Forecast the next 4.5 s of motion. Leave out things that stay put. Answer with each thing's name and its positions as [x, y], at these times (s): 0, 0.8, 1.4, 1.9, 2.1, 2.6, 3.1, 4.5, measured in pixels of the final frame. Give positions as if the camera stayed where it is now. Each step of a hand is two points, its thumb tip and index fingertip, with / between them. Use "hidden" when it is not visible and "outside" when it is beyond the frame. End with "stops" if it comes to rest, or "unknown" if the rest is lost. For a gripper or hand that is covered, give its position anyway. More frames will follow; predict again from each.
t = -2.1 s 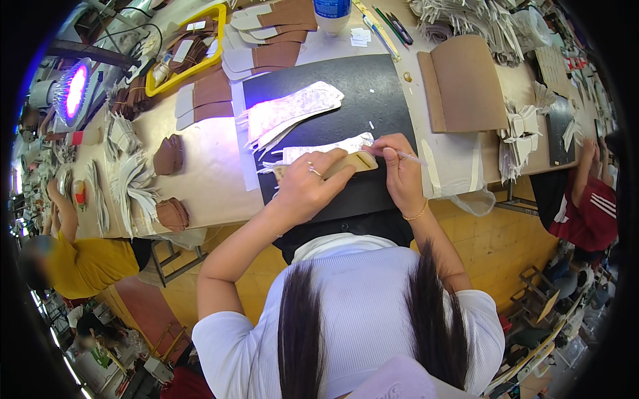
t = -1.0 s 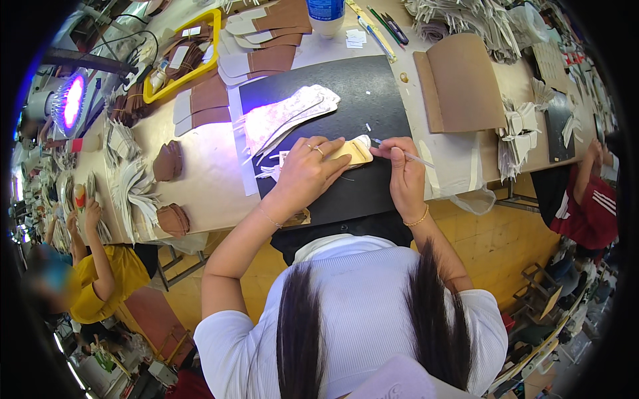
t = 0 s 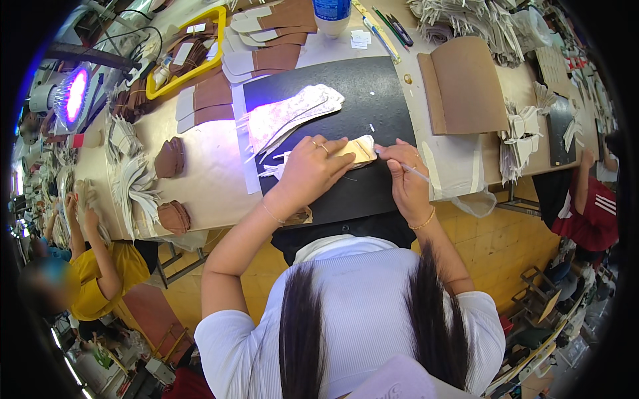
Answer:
yellow marking template: [352, 155] [329, 133] [303, 103] [344, 156] [344, 155] [341, 155] [345, 156] [330, 150]
translucent marking pen: [403, 166] [399, 175] [400, 169] [402, 159] [402, 159] [377, 164] [393, 166] [406, 155]
white flared leather piece: [321, 160] [296, 140] [284, 112] [288, 110] [288, 110] [288, 110] [288, 110] hidden
left hand: [347, 168]/[347, 156] [325, 143]/[321, 126] [304, 117]/[301, 107] [339, 171]/[340, 159] [341, 171]/[341, 159] [342, 171]/[342, 160] [343, 170]/[343, 159] [333, 171]/[329, 146]
right hand: [383, 158]/[381, 155] [375, 166]/[373, 156] [378, 160]/[374, 151] [391, 154]/[379, 147] [390, 154]/[377, 149] [362, 162]/[359, 152] [374, 161]/[371, 155] [391, 147]/[383, 144]

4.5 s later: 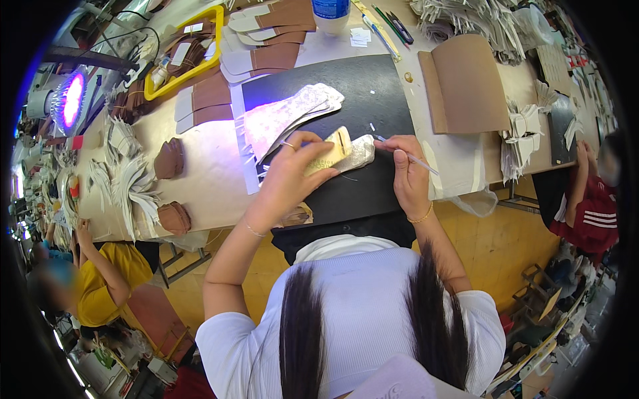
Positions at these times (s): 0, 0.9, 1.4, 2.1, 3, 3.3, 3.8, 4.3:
yellow marking template: [330, 150] [347, 156] [344, 156] [285, 122] [352, 155] [352, 153] stops
translucent marking pen: [407, 155] [399, 160] [366, 183] [398, 167] [406, 162] [400, 162] [388, 161] [407, 162]
white flared leather piece: [334, 163] [334, 163] [334, 163] [270, 137] [284, 112] stops
left hand: [333, 171]/[329, 145] [345, 176]/[344, 162] [345, 175]/[346, 160] [290, 140]/[281, 118] [350, 172]/[350, 159] [351, 171]/[351, 158] [352, 169]/[353, 158] [349, 166]/[347, 150]
right hand: [393, 147]/[384, 144] [381, 152]/[377, 149] [355, 179]/[358, 170] [380, 157]/[374, 149] [392, 153]/[385, 148] [383, 153]/[378, 147] [370, 154]/[371, 149] [389, 155]/[386, 150]

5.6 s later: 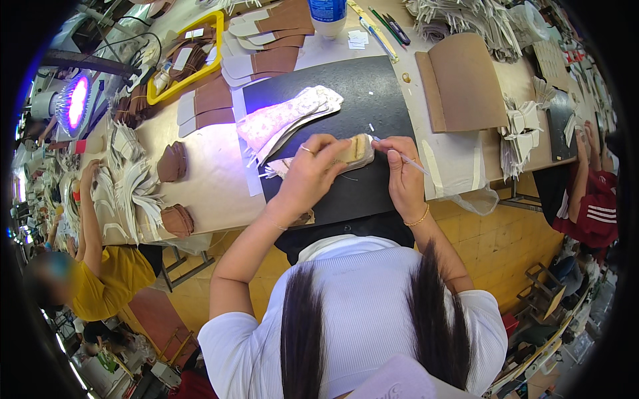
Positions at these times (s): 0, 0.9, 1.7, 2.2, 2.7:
yellow marking template: [346, 151] [331, 148] [348, 156] [346, 156] [342, 151]
translucent marking pen: [400, 156] [398, 160] [401, 158] [373, 176] [401, 156]
white flared leather piece: [321, 160] [285, 114] stops
left hand: [342, 167]/[345, 141] [329, 162]/[323, 141] [347, 172]/[345, 159] [347, 171]/[347, 158] [342, 169]/[340, 155]
right hand: [386, 149]/[380, 144] [387, 154]/[378, 147] [382, 151]/[377, 145] [360, 168]/[362, 164] [384, 148]/[377, 145]

